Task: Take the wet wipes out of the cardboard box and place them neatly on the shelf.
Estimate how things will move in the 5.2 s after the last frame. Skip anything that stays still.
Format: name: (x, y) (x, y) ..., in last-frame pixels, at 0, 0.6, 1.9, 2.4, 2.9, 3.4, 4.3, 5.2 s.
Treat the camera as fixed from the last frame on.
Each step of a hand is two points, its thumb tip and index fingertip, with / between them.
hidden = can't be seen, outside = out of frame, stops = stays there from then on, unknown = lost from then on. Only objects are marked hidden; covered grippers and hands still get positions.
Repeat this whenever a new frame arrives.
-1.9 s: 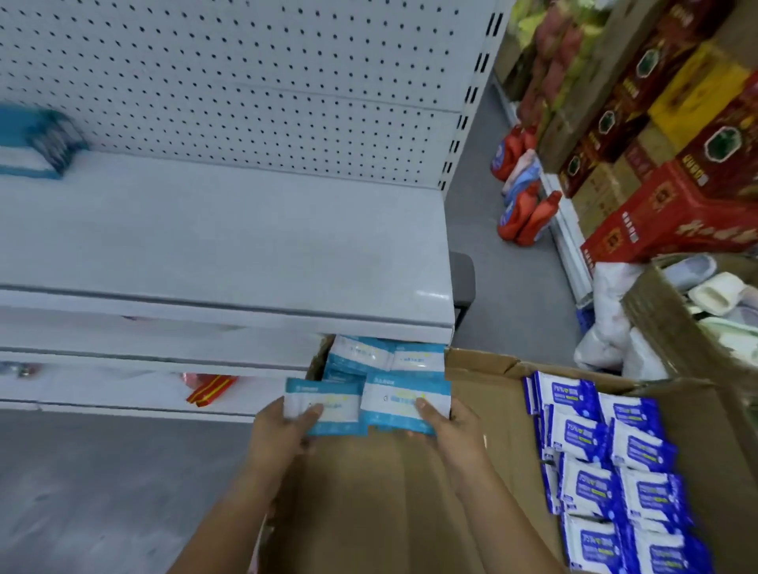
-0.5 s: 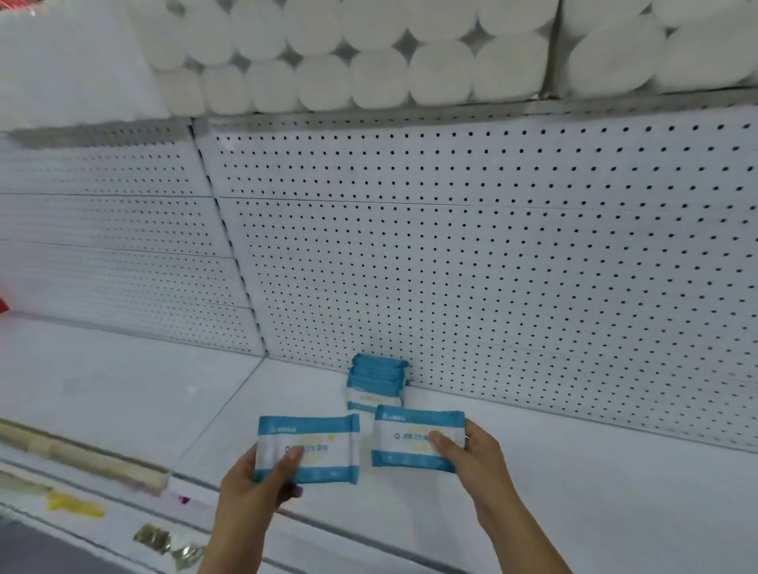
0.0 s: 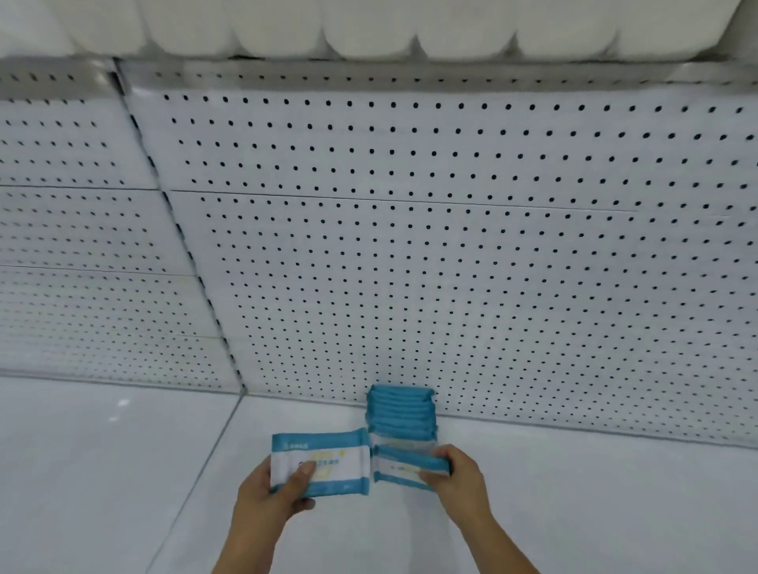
teal wet wipes pack: (321, 463) (343, 476) (400, 458) stops
teal wet wipes pack: (410, 466) (397, 448) hidden hidden hidden hidden hidden hidden
left hand: (311, 466)/(305, 459) (335, 479)/(330, 466) (395, 457)/(363, 411) outside outside outside outside outside
right hand: (424, 478)/(429, 468) (435, 453)/(447, 441) (432, 464)/(471, 440) outside unknown

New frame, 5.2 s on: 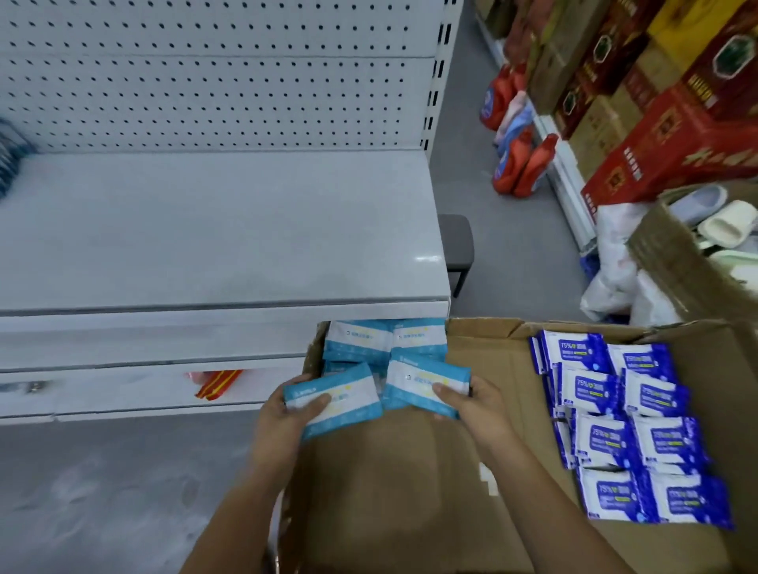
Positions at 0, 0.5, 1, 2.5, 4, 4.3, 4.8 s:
teal wet wipes pack: (335, 400) outside outside outside outside stops
teal wet wipes pack: (426, 383) (123, 397) outside outside hidden hidden hidden
left hand: (330, 401)/(315, 382) outside outside outside outside outside outside/(82, 491)
right hand: (434, 388)/(438, 379) (155, 395)/(170, 381) outside outside outside outside outside

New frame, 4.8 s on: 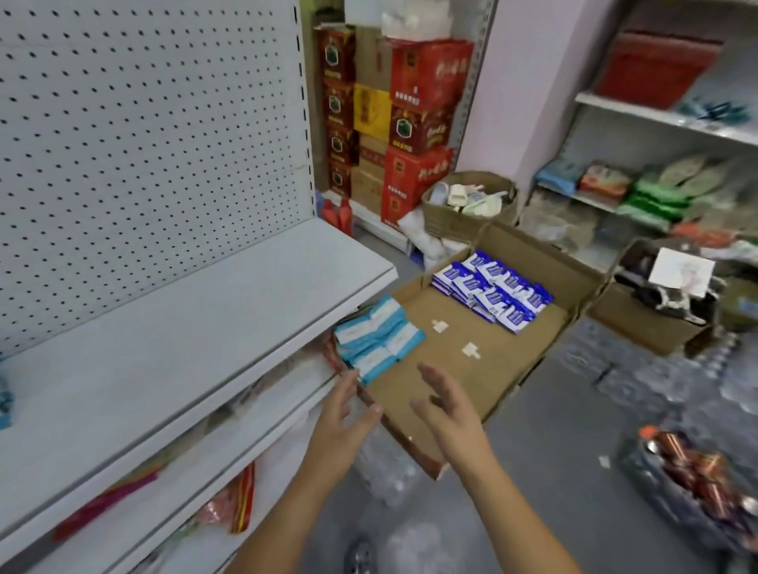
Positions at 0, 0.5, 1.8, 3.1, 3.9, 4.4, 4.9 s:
teal wet wipes pack: (373, 362) (373, 362) (389, 355) (39, 528) outside outside outside
teal wet wipes pack: (403, 340) (403, 340) (418, 340) (128, 419) outside outside outside
left hand: (383, 405)/(360, 369) (406, 339)/(385, 329) (384, 356)/(378, 364) outside outside outside outside
right hand: (413, 403)/(416, 366) (430, 334)/(431, 315) (417, 331)/(424, 333) (139, 412)/(134, 396) outside outside outside

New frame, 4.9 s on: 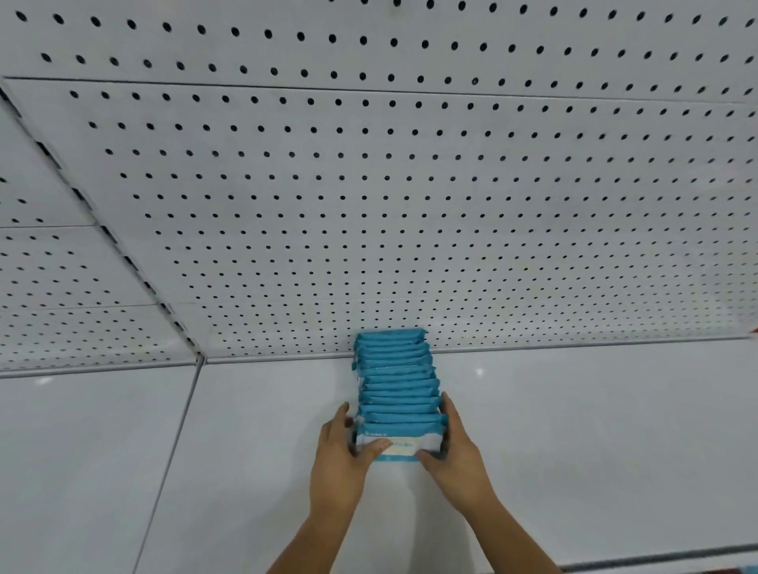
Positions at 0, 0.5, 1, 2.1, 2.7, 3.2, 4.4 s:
left hand: (384, 438)/(348, 402) (394, 434)/(360, 392) (420, 487)/(379, 439) outside outside outside outside
right hand: (415, 453)/(440, 396) (418, 446)/(432, 391) (464, 485)/(474, 424) outside outside outside outside

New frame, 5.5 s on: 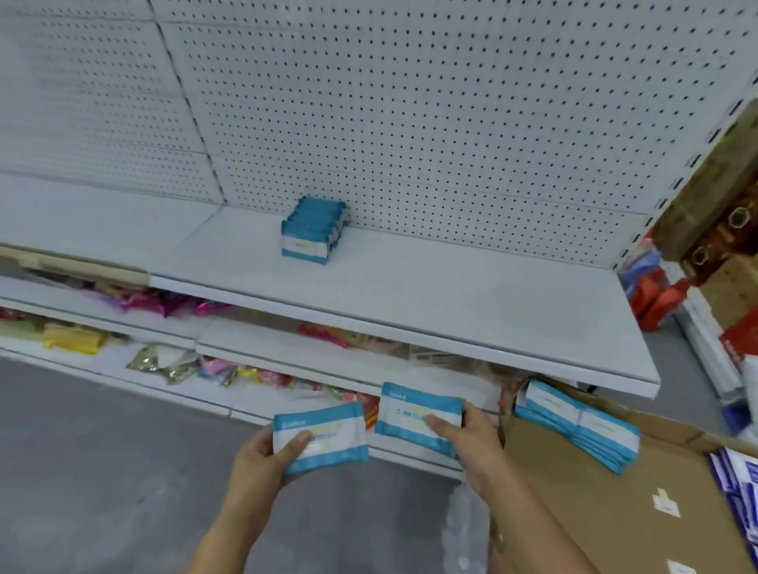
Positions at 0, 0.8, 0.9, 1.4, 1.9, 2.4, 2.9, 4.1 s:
teal wet wipes pack: (320, 438) (249, 283) (255, 274) (277, 245) (290, 243) (297, 248) stops
teal wet wipes pack: (419, 418) (305, 259) (302, 249) (294, 235) (295, 233) hidden hidden hidden
left hand: (308, 439)/(305, 432) (239, 283)/(235, 278) (244, 272)/(240, 266) (267, 253)/(264, 244) (285, 247)/(277, 236) (296, 250)/(279, 224) (302, 247)/(294, 228) (311, 338)/(317, 305)
right hand: (425, 422)/(432, 408) (312, 265)/(315, 256) (309, 260)/(312, 251) (303, 245)/(313, 231) (294, 257)/(327, 234) (302, 249)/(328, 229) (307, 252)/(321, 226) (340, 359)/(367, 329)

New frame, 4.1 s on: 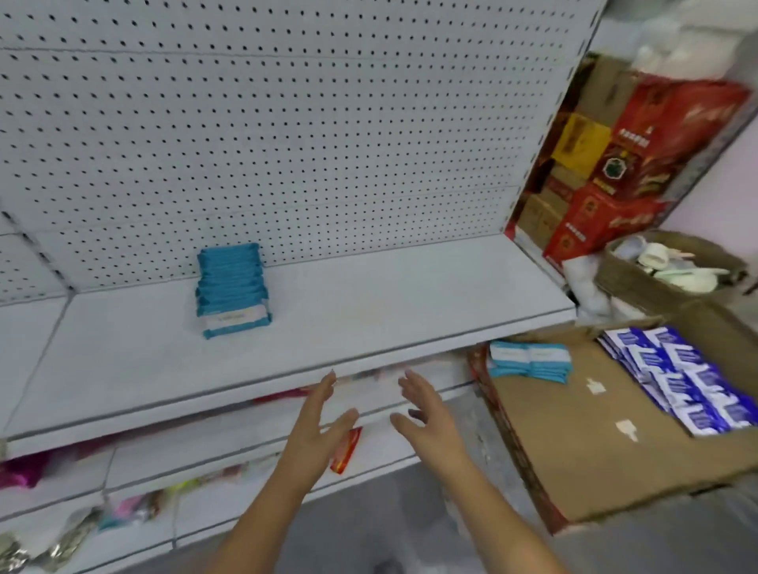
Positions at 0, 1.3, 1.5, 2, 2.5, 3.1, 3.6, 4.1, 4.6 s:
teal wet wipes pack: (509, 354) (509, 354) (509, 354) (513, 359) (530, 367) (517, 405) (395, 447) (331, 369) (307, 319)
teal wet wipes pack: (550, 355) (550, 355) (550, 355) (550, 355) (582, 359) (563, 369) (481, 388) (404, 312) (329, 254)
left hand: (355, 411)/(337, 371) (537, 364)/(530, 358) (520, 357)/(509, 349) (518, 356)/(499, 360) (533, 365)/(523, 366) (525, 409)/(503, 403) (395, 452)/(383, 445) (327, 368)/(316, 367) (298, 317)/(294, 312)
right hand: (394, 416)/(405, 373) (614, 391)/(609, 375) (591, 367)/(589, 357) (553, 354)/(561, 352) (585, 360)/(589, 356) (567, 365)/(562, 361) (488, 385)/(484, 373) (408, 313)/(410, 301) (334, 256)/(337, 247)

